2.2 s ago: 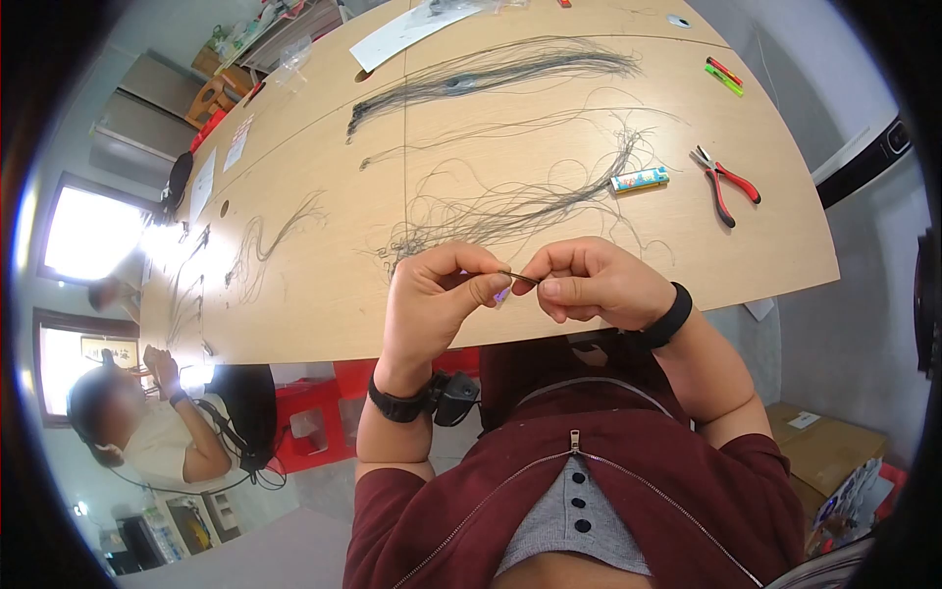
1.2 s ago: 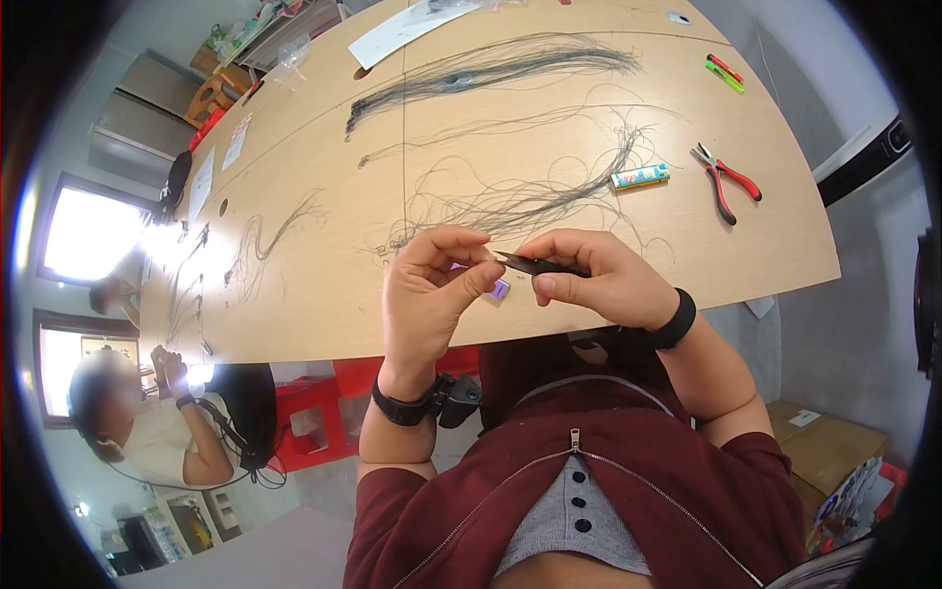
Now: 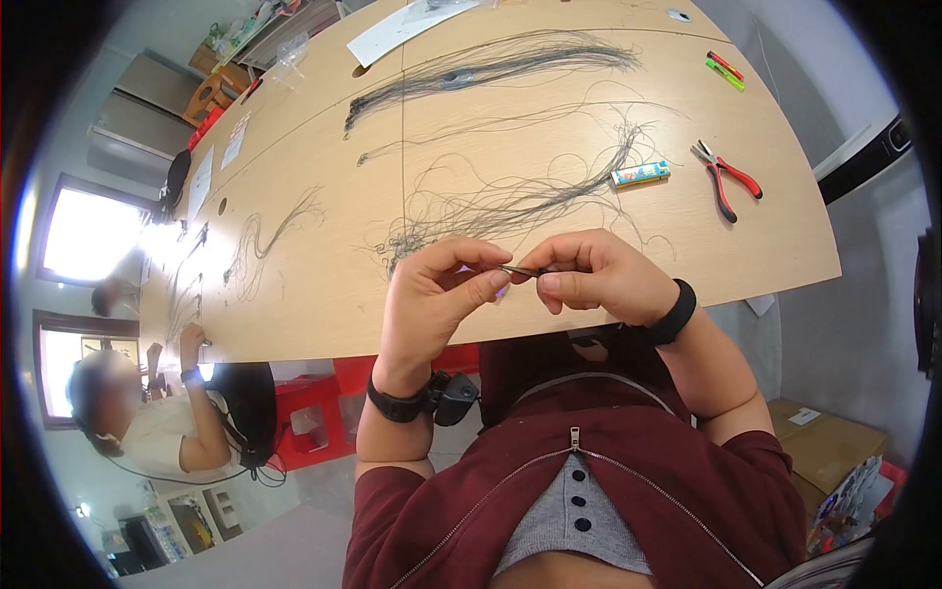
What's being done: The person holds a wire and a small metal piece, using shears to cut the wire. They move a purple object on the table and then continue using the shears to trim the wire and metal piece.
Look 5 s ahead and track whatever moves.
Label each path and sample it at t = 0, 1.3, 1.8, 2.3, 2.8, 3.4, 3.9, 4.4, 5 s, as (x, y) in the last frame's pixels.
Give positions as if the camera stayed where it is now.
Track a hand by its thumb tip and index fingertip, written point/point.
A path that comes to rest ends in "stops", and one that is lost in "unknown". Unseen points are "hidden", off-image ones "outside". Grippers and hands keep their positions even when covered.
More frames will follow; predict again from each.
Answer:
black thread shears: (539, 272) (536, 283) (545, 250) (531, 261) (530, 262) (529, 262) (565, 241) (545, 245) (542, 246)
thin wire with small metal piece: (503, 267) (507, 275) (498, 257) (492, 254) (491, 255) (492, 253) (506, 247) stops
left hand: (504, 275)/(503, 256) (505, 280)/(504, 272) (488, 262)/(491, 250) (490, 261)/(491, 251) (490, 259)/(491, 249) (489, 257)/(487, 249) (495, 262)/(493, 248) stops
right hand: (543, 281)/(520, 281) (540, 287)/(518, 294) (537, 260)/(521, 239) (527, 282)/(518, 245) (525, 284)/(518, 249) (525, 283)/(517, 250) (521, 267)/(520, 235) (512, 256)/(531, 246) (517, 252)/(525, 246)

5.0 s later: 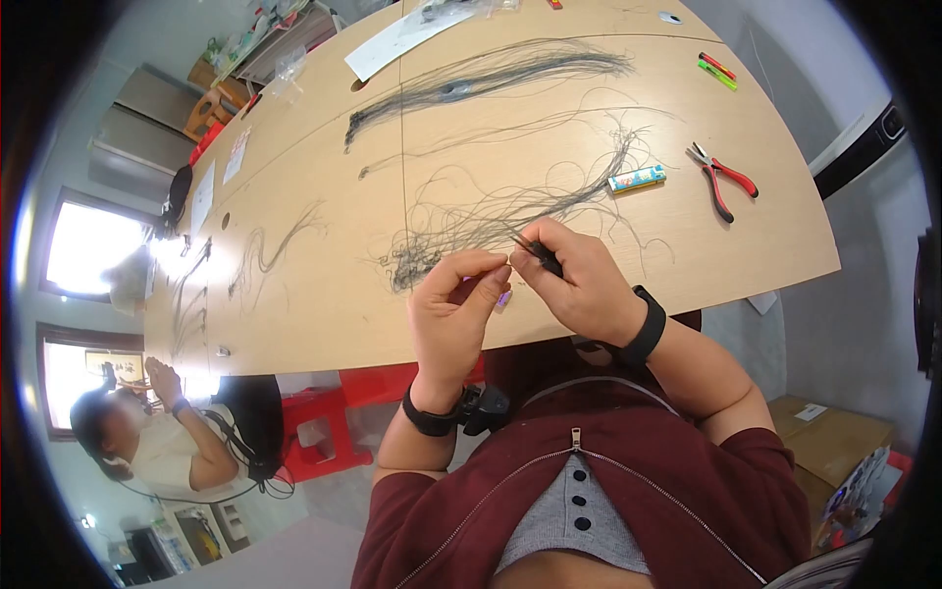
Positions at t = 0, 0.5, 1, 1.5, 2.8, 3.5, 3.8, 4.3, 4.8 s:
black thread shears: (542, 255) (548, 240) (555, 231) (585, 217) (685, 109) (693, 111) (728, 124) (705, 114) (695, 115)
thin wire with small metal piece: (509, 259) (508, 260) (504, 261) (471, 224) (496, 141) stops
left hand: (502, 272)/(501, 260) (501, 272)/(496, 261) (488, 267)/(484, 258) (371, 240)/(364, 227) (360, 173)/(360, 177) (363, 177)/(362, 178) (353, 177)/(355, 176) (372, 265)/(372, 258) (373, 251)/(371, 245)
right hand: (518, 262)/(525, 255) (521, 257)/(520, 256) (523, 257)/(522, 257) (564, 248)/(554, 248) (681, 86)/(668, 78) (684, 86)/(668, 75) (722, 95)/(711, 81) (699, 86)/(683, 74) (688, 89)/(673, 80)

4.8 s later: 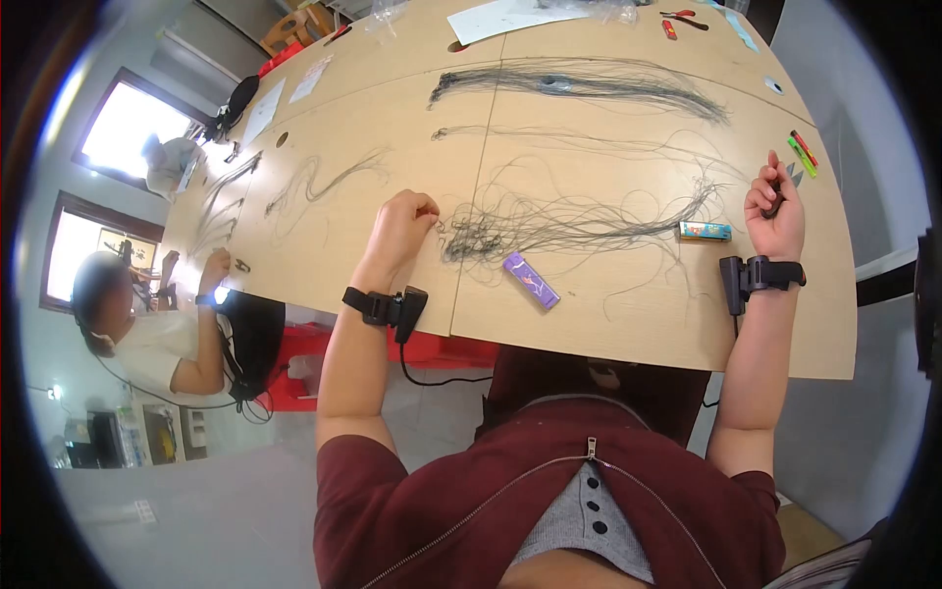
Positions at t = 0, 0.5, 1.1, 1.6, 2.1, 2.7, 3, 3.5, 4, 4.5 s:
black thread shears: (779, 193) (769, 187) (757, 180) (640, 185) (656, 176) (654, 176) (652, 178) (646, 176) stops
thin wire with small metal piece: (440, 227) (437, 203) (437, 174) (602, 171) (625, 184) (606, 179) (599, 181) (605, 185) (609, 192) (607, 193)
left hand: (434, 215)/(433, 208) (428, 198)/(424, 193) (429, 172)/(429, 172) (593, 171)/(596, 166) (619, 192)/(628, 182) (594, 181)/(594, 156) (585, 174)/(588, 167) (593, 189)/(598, 179) (595, 196)/(598, 185) (598, 197)/(602, 189)

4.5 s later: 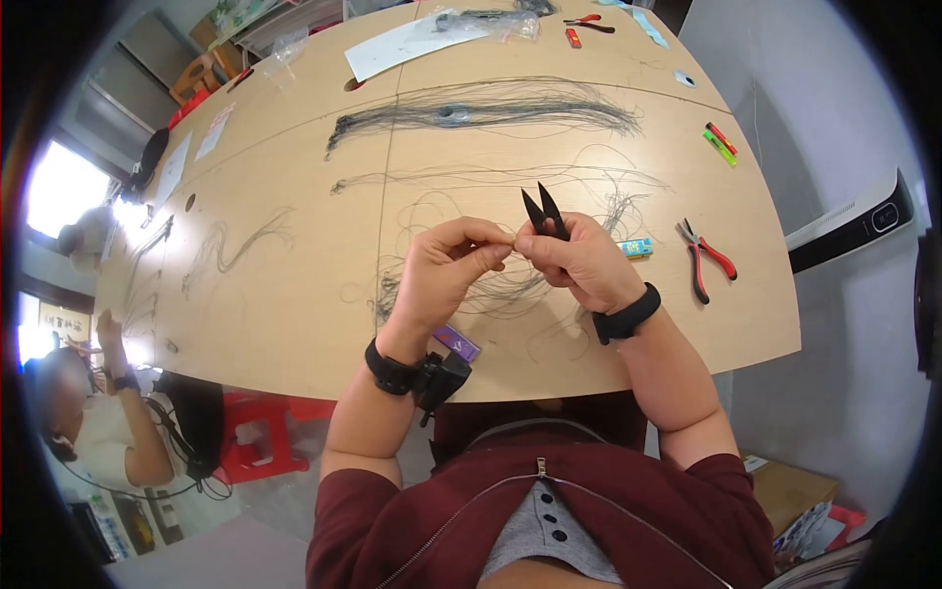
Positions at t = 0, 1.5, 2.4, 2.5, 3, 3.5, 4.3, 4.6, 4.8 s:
black thread shears: (548, 219) (549, 224) (588, 248) (625, 232) (714, 195) (698, 183) (707, 195) (694, 282) (665, 286)
purple lighter: (455, 342) (455, 342) (455, 342) (455, 342) (455, 342) (455, 342) (430, 328) (361, 301) (351, 306)
thin wire with small metal piece: (514, 241) (469, 224) (401, 241) (406, 235) (488, 176) (491, 172) (500, 194) stops
tangled bundle of thin wires: (500, 284) (500, 284) (553, 286) (550, 281) stops
left hand: (504, 249)/(507, 239) (420, 205)/(421, 195) (251, 209)/(251, 206) (247, 209)/(246, 205) (326, 180)/(326, 178) (331, 184)/(327, 184) (424, 340)/(423, 312) (365, 314)/(356, 294) (378, 308)/(366, 268)
right hand: (524, 238)/(523, 244) (521, 237)/(521, 240) (569, 274)/(569, 276) (609, 256)/(610, 265) (738, 160)/(734, 157) (704, 153)/(690, 137) (711, 164)/(667, 130) (672, 271)/(636, 246) (649, 291)/(631, 268)

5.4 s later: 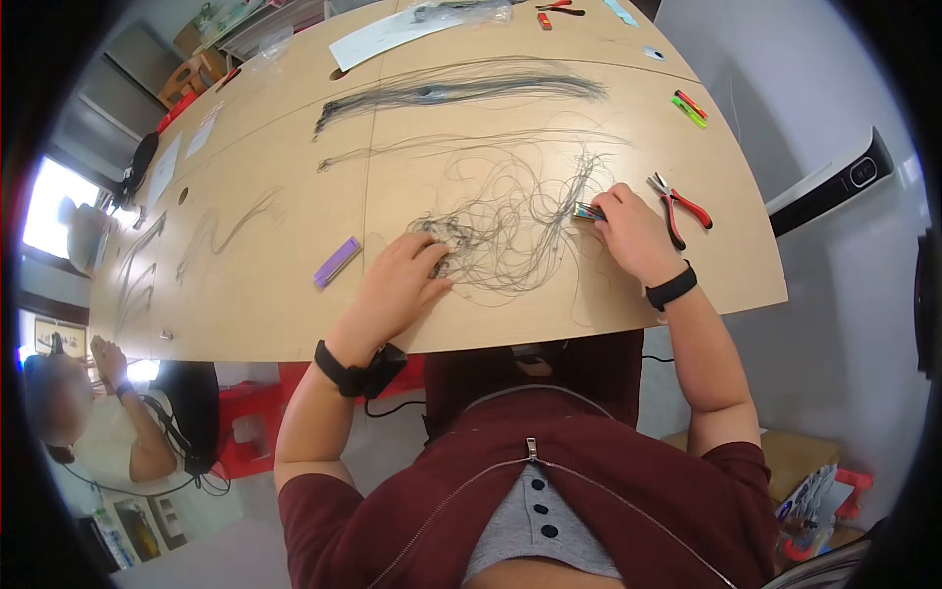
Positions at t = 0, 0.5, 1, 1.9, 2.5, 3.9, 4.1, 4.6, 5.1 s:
black thread shears: (595, 214) (647, 212) (614, 237) (475, 240) (472, 234) (472, 237) (476, 233) stops
blue patterned lighter: (592, 212) (644, 208) (626, 210) (641, 221) stops
thin wire with small metal piece: hidden hidden (425, 261) (447, 255) (441, 249) (447, 248) stops
tangled bundle of thin wires: (500, 233) (464, 248) (469, 243) (468, 255) stops
left hand: (446, 281)/(445, 249) (403, 293)/(398, 273) (416, 267)/(423, 253) (439, 258)/(439, 254) (428, 254)/(427, 248) (440, 250)/(443, 250) stops
right hand: (602, 224)/(600, 207) (647, 222)/(655, 206) (604, 241)/(608, 215) (457, 256)/(467, 254) (456, 247)/(465, 244) (455, 254)/(466, 255) (457, 249)/(470, 249) (461, 251)/(475, 244) (457, 247)/(465, 249)

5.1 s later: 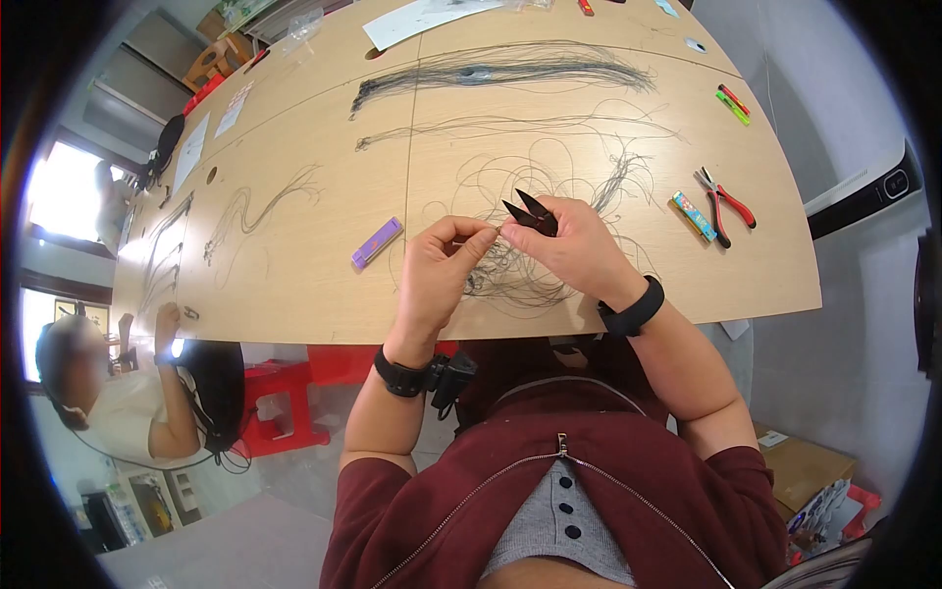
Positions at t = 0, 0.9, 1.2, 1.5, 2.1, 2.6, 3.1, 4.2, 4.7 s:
black thread shears: (536, 216) (598, 169) (680, 158) (544, 316) (542, 308) (584, 262) (580, 256) (585, 256) (667, 193)
thin wire with small metal piece: (499, 228) (527, 205) (556, 179) (527, 279) (526, 265) (540, 265) (541, 273) (514, 261) (489, 174)
left hand: (490, 233)/(491, 231) (491, 244)/(489, 241) (481, 237)/(476, 231) (513, 282)/(517, 274) (517, 270)/(520, 266) (528, 270)/(526, 263) (527, 276)/(529, 266) (492, 255)/(489, 249) (342, 170)/(342, 169)
right hand: (510, 232)/(516, 235) (559, 176)/(557, 185) (621, 155)/(622, 156) (548, 298)/(550, 288) (550, 289)/(550, 278) (554, 271)/(556, 262) (550, 266)/(562, 269) (552, 265)/(547, 275) (663, 163)/(648, 189)

